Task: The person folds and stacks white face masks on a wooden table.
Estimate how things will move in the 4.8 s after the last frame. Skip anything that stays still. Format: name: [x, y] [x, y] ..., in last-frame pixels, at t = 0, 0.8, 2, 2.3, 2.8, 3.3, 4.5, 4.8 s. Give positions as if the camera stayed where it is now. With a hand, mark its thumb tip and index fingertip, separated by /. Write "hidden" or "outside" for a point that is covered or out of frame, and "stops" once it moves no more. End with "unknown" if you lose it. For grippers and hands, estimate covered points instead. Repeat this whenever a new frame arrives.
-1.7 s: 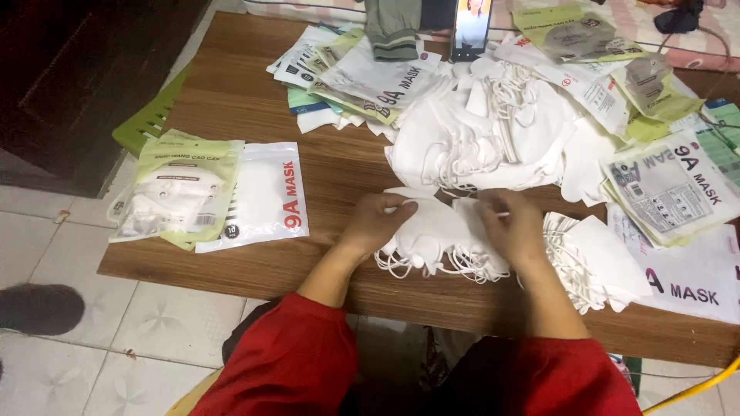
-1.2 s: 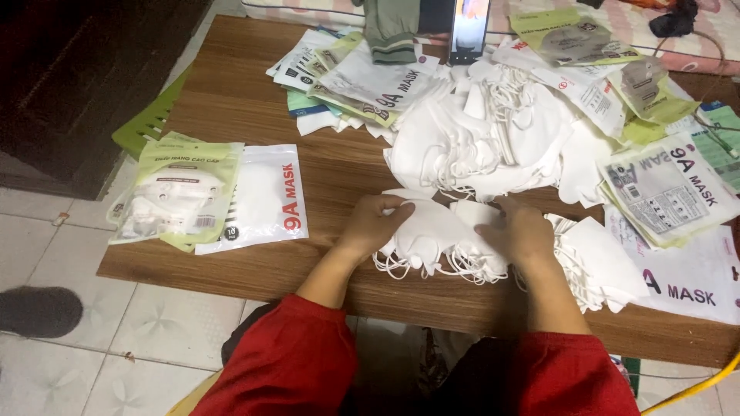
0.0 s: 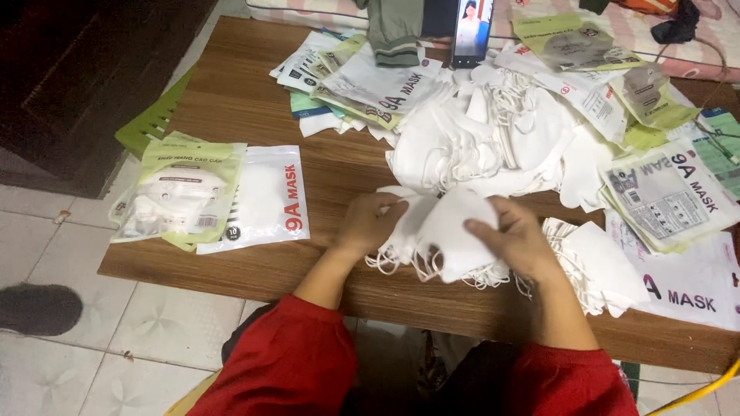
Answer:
stack of white face masks: [405, 225] [418, 241] [408, 218] [405, 235] [407, 229] [418, 241] [415, 229] [413, 227]
white folded face mask: [458, 231] [441, 244] hidden hidden hidden hidden hidden hidden
white folded face mask: hidden hidden [469, 219] [442, 241] [463, 231] [435, 243] hidden hidden
left hand: [405, 201]/[407, 202] [418, 214]/[421, 218] [394, 198]/[396, 198] [408, 207]/[411, 206] [403, 205]/[406, 208] [417, 206]/[420, 212] [406, 208]/[406, 208] [405, 203]/[404, 204]
right hand: [467, 224]/[468, 216] [438, 233]/[441, 221] [484, 211]/[490, 199] [451, 228]/[451, 222] [472, 213]/[474, 210] [439, 229]/[442, 223] [468, 242]/[485, 210] [493, 215]/[499, 202]

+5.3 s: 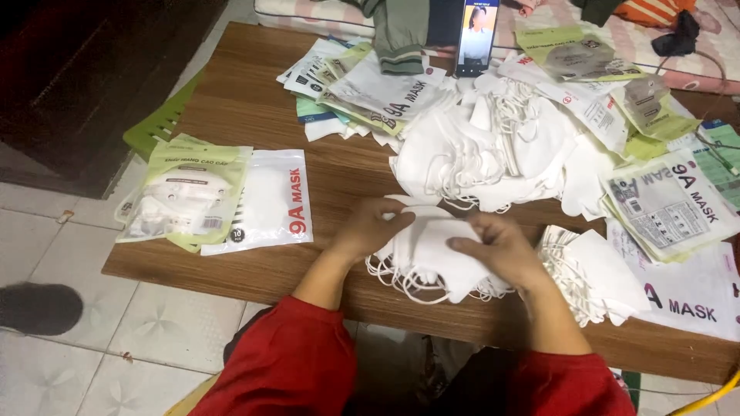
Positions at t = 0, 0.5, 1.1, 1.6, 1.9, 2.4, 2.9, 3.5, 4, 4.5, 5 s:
stack of white face masks: [407, 239] [419, 248] [419, 240] [417, 236] [411, 230] [411, 247] [419, 252] [423, 242] [419, 234] [408, 240] [420, 252]
white folded face mask: hidden hidden [477, 241] [482, 239] [478, 220] [441, 261] [440, 261] hidden hidden hidden hidden
white folded face mask: hidden hidden hidden hidden hidden hidden hidden hidden [480, 243] [450, 256] [441, 261]
left hand: [414, 217]/[415, 214] [428, 218]/[429, 223] [411, 217]/[413, 216] [409, 214]/[409, 213] [403, 208]/[403, 208] [421, 223]/[422, 224] [430, 237]/[426, 232] [414, 221]/[412, 218] [409, 212]/[406, 210] [412, 218]/[411, 214] [427, 221]/[426, 224]
right hand: [449, 245]/[451, 233] [434, 241]/[441, 234] [472, 253]/[481, 222] [486, 233]/[485, 217] [481, 220]/[485, 214] [433, 246]/[435, 238] [430, 243]/[435, 238] [475, 252]/[484, 226] [488, 235]/[488, 228] [456, 238]/[456, 226] [439, 233]/[444, 224]

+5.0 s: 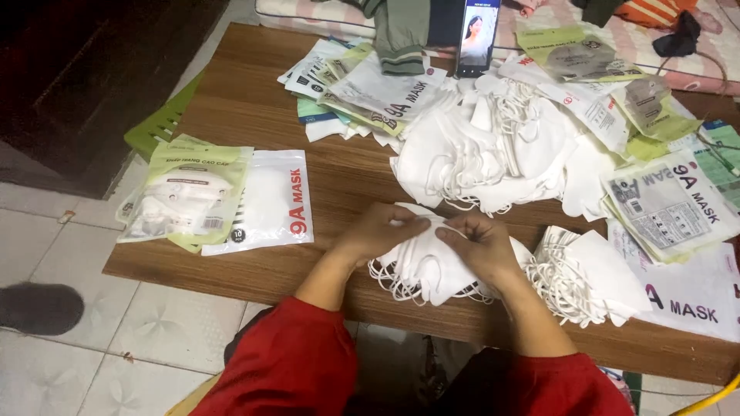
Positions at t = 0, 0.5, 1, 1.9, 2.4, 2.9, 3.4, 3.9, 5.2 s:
stack of white face masks: [421, 252] [430, 246] [446, 252] [454, 224] [436, 240] [431, 237] [440, 243] [421, 214] [414, 207]
white folded face mask: hidden hidden hidden [545, 188] [460, 248] [452, 261] [447, 248] hidden hidden
left hand: [428, 222]/[427, 225] [421, 224]/[417, 221] [432, 230]/[429, 225] [432, 205]/[430, 201] [432, 215]/[442, 205] [428, 204]/[437, 204] [437, 226]/[439, 199] [405, 201]/[412, 182] [401, 196]/[402, 183]
right hand: [440, 234]/[445, 225] [482, 256]/[484, 230] [489, 244]/[491, 225] [559, 193]/[569, 195] [457, 245]/[461, 238] [454, 247]/[457, 245] [444, 237]/[472, 207] [452, 212]/[453, 208] [482, 249]/[503, 212]

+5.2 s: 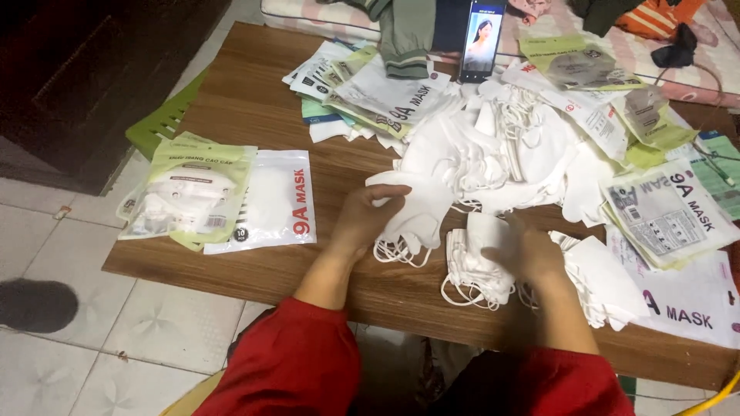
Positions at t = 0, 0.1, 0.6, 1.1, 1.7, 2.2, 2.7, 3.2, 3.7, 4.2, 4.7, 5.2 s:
stack of white face masks: [416, 210] [417, 212] [415, 215] [422, 232] [436, 235] [433, 233] [430, 230] [430, 230] [423, 221] [419, 232] [434, 241] [431, 232]
white folded face mask: [488, 237] [489, 237] [487, 236] [454, 251] [447, 240] hidden hidden hidden hidden hidden hidden hidden
white folded face mask: hidden hidden hidden hidden hidden [489, 241] [489, 241] [485, 244] [500, 225] [466, 240] [451, 244] hidden
left hand: [403, 199]/[405, 186] [405, 197]/[407, 188] [413, 200]/[413, 194] [442, 223]/[433, 213] [426, 213]/[427, 211] [414, 207]/[414, 207] [416, 206]/[417, 207] [415, 205]/[414, 207] [406, 199]/[404, 201] [421, 206]/[423, 209] [431, 209]/[432, 216] [420, 206]/[420, 207]
right hand: [482, 253]/[503, 217] [485, 253]/[510, 217] [510, 227]/[511, 216] [461, 234]/[457, 228] [491, 241]/[512, 210] [501, 237]/[512, 214] [498, 236]/[509, 213] [491, 243]/[500, 228] [510, 213]/[522, 206] [467, 225]/[473, 224] [448, 233]/[453, 229] [476, 233]/[477, 214]

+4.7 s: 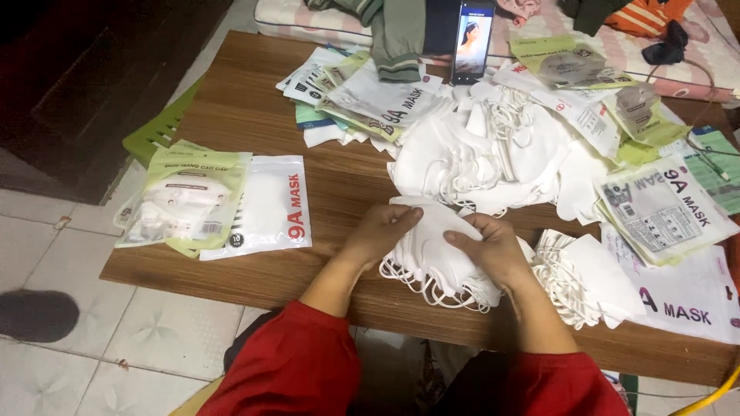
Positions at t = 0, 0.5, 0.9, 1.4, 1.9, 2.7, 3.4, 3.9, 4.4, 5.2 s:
stack of white face masks: [428, 243] [424, 234] [422, 234] [417, 231] [409, 233] [425, 248] [429, 236] [422, 233] [413, 239] [429, 249]
white folded face mask: hidden hidden [476, 236] [476, 233] [451, 239] [441, 249] hidden hidden hidden hidden
white folded face mask: hidden hidden hidden hidden hidden hidden [484, 242] [486, 238] [448, 248] [443, 250]
left hand: [423, 211]/[425, 218] [413, 208]/[413, 209] [410, 207]/[412, 208] [400, 208]/[402, 208] [409, 206]/[410, 209] [427, 222]/[426, 220] [410, 212]/[412, 214] [410, 207]/[414, 208] [410, 215]/[409, 215] [423, 221]/[422, 221]
right hand: [441, 234]/[447, 230] [470, 233]/[470, 215] [475, 250]/[491, 216] [493, 225]/[496, 214] [468, 226]/[467, 220] [445, 234]/[445, 229] [477, 246]/[493, 215] [501, 225]/[504, 217] [461, 233]/[461, 225] [458, 229]/[457, 224]

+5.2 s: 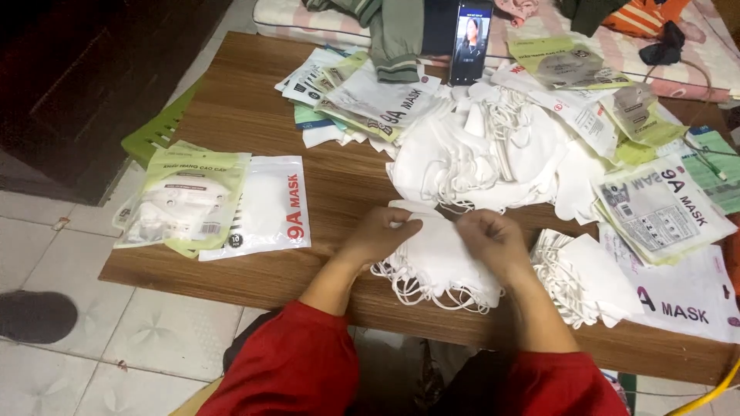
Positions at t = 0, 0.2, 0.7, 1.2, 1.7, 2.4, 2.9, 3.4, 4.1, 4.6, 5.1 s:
stack of white face masks: [428, 248] [428, 241] [427, 241] [418, 233] [418, 250] [429, 247] [427, 237] [431, 243] [410, 243] [423, 248] [432, 241]
white folded face mask: hidden hidden [483, 244] [501, 210] [444, 254] [442, 252] hidden hidden hidden hidden hidden
white folded face mask: hidden hidden hidden hidden hidden hidden [480, 268] [485, 237] [458, 250] [448, 257] [441, 246]
left hand: [421, 221]/[420, 221] [408, 216]/[409, 216] [408, 215]/[409, 213] [408, 209]/[408, 209] [420, 218]/[422, 220] [418, 220]/[412, 217] [413, 208]/[411, 208] [418, 217]/[416, 217] [422, 215]/[423, 211] [435, 227]/[436, 223] [423, 224]/[427, 186]
right hand: [456, 229]/[456, 223] [475, 241]/[484, 219] [483, 242]/[492, 226] [535, 200]/[546, 196] [451, 232]/[454, 227] [471, 218]/[469, 216] [472, 261]/[480, 235] [496, 223]/[503, 213] [458, 236]/[459, 236] [440, 243]/[443, 237] [442, 242]/[451, 225]

